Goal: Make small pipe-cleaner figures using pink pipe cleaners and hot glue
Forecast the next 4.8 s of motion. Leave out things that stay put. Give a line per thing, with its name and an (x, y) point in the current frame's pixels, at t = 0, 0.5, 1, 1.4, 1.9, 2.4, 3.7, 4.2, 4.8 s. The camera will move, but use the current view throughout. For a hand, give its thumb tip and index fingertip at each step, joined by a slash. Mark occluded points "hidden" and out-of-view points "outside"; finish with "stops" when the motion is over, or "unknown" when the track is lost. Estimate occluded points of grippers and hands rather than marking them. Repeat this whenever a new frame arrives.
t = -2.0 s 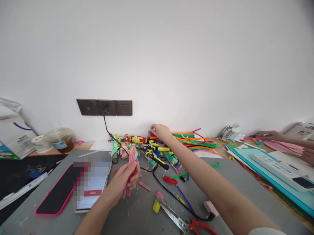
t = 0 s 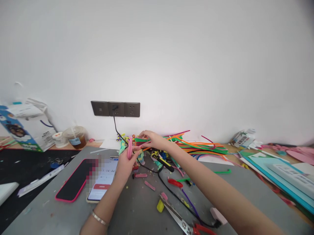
bunch of short pink pipe cleaners: (130, 149) (140, 133) (144, 135) (145, 135) hidden hidden (156, 153) (152, 151) (152, 152)
bundle of multicolored pipe cleaners: (176, 143) (179, 143) (180, 143) (180, 143) (184, 138) (186, 141) stops
left hand: (141, 152)/(139, 149) (141, 139)/(139, 140) (144, 143)/(140, 142) (143, 141)/(142, 143) unknown
right hand: (141, 147)/(139, 141) (143, 142)/(142, 142) (144, 143)/(142, 140) (145, 146)/(139, 140) (155, 132)/(151, 128) (155, 144)/(153, 133) (184, 161)/(187, 163) (194, 145)/(195, 149) (201, 118)/(201, 118)

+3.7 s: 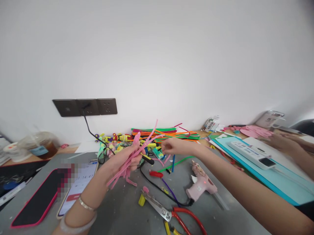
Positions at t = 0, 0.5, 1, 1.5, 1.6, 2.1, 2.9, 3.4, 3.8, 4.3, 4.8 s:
bunch of short pink pipe cleaners: (132, 150) (128, 150) (128, 150) (130, 158) (131, 163) (116, 168) (115, 182) (114, 192) stops
bunch of long pink pipe cleaners: (135, 156) (132, 151) (133, 151) (132, 170) (131, 180) (149, 174) (139, 177) (139, 186) (141, 219) (142, 211) (137, 189)
left hand: (144, 144)/(141, 155) (142, 146)/(137, 157) (140, 150)/(141, 158) (138, 160)/(144, 170) (141, 164)/(146, 177) (123, 178)/(118, 179) (127, 195)/(127, 181) (108, 179)/(113, 200) (122, 181)/(121, 195) (141, 189)/(136, 176) (140, 189)/(142, 187)
right hand: (163, 153)/(165, 155) (170, 137)/(171, 140) (170, 111)/(172, 110) (146, 138)/(147, 145) (141, 143)/(144, 151) (156, 141)/(159, 152) (158, 162)/(155, 167) (165, 167)/(160, 177) (162, 171)/(162, 188) (139, 194)/(132, 192) (142, 204)/(133, 188)

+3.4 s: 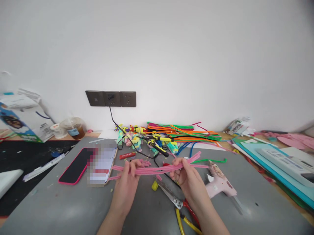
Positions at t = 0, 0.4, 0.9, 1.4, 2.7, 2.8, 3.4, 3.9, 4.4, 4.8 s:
bunch of long pink pipe cleaners: (155, 170) (156, 197) (156, 192) (151, 174) (156, 193) (164, 196) (146, 147) (140, 146) (141, 147) (145, 150)
yellow and black cutting pliers: (158, 148) (158, 148) (158, 148) (158, 148) (158, 148) (158, 148) (160, 145) (161, 143) (166, 152) (173, 165)
left hand: (129, 159)/(131, 177) (141, 162)/(138, 175) (156, 174)/(151, 163) (155, 174)/(156, 173) (140, 182)/(142, 198) (147, 188)/(149, 190) (152, 149)/(146, 161) (137, 143)/(139, 158) (138, 144)/(139, 160) (146, 151)/(142, 165)
right hand: (181, 158)/(175, 167) (178, 161)/(177, 177) (155, 177)/(147, 175) (156, 188)/(148, 173) (176, 164)/(180, 183) (177, 161)/(182, 181) (157, 144)/(158, 138) (164, 147)/(164, 134) unknown

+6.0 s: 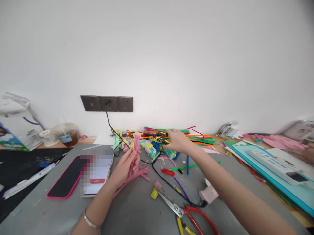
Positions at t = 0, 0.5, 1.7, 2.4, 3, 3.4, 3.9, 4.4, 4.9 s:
bunch of long pink pipe cleaners: (135, 150) (141, 160) (147, 179) stops
yellow and black cutting pliers: (162, 138) (162, 145) stops
single pink pipe cleaner piece: hidden hidden (174, 173) (179, 168) (174, 163) (171, 172) (170, 175) (170, 178) (167, 176)
left hand: (138, 151)/(141, 154) (145, 167)/(144, 167) (138, 161)/(139, 164) (135, 160)/(136, 163) (143, 166)/(142, 163) (151, 171)/(148, 167) (153, 172)/(149, 165) (152, 165)/(151, 170) (153, 167)/(151, 173)
right hand: (164, 147)/(165, 136) (139, 155)/(139, 157) (171, 157)/(176, 171) (164, 162)/(163, 163) (162, 163)/(162, 165) (156, 168)/(159, 172) (154, 170)/(158, 176) (153, 172)/(157, 176) (156, 177)/(155, 180)

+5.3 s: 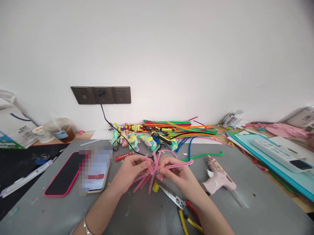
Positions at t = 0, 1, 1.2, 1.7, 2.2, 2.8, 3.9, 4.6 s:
single pink pipe cleaner piece: (169, 167) (166, 171) (164, 182) (167, 170) (164, 172) (160, 170) (165, 209) (167, 197)
left hand: (153, 161)/(152, 165) (160, 186)/(155, 192) (160, 200)/(156, 205) (156, 166)/(155, 167) (153, 167)/(151, 166) (156, 164)/(157, 166) (170, 223)/(171, 223) (167, 202)/(169, 211)
right hand: (160, 168)/(160, 172) (161, 177)/(163, 176) (160, 186)/(167, 181) (160, 169)/(166, 175) (156, 171)/(161, 178) (157, 170)/(158, 175) (161, 203)/(166, 201) (169, 190)/(170, 192)

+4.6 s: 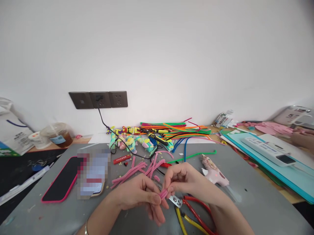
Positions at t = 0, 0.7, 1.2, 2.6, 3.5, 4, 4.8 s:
single pink pipe cleaner piece: (163, 195) (155, 167) (157, 176) (134, 159) (146, 164) (147, 168) (149, 180)
left hand: (163, 199)/(165, 209) (159, 173)/(157, 180) (156, 177)/(159, 187) (134, 157)/(134, 159) (144, 163)/(143, 164) (143, 164)/(142, 167) (146, 174)/(145, 175)
right hand: (165, 188)/(166, 190) (158, 170)/(155, 168) (158, 174)/(159, 176) (167, 151)/(165, 154) (150, 164)/(153, 168) (152, 169)/(153, 174) (153, 184)/(156, 188)

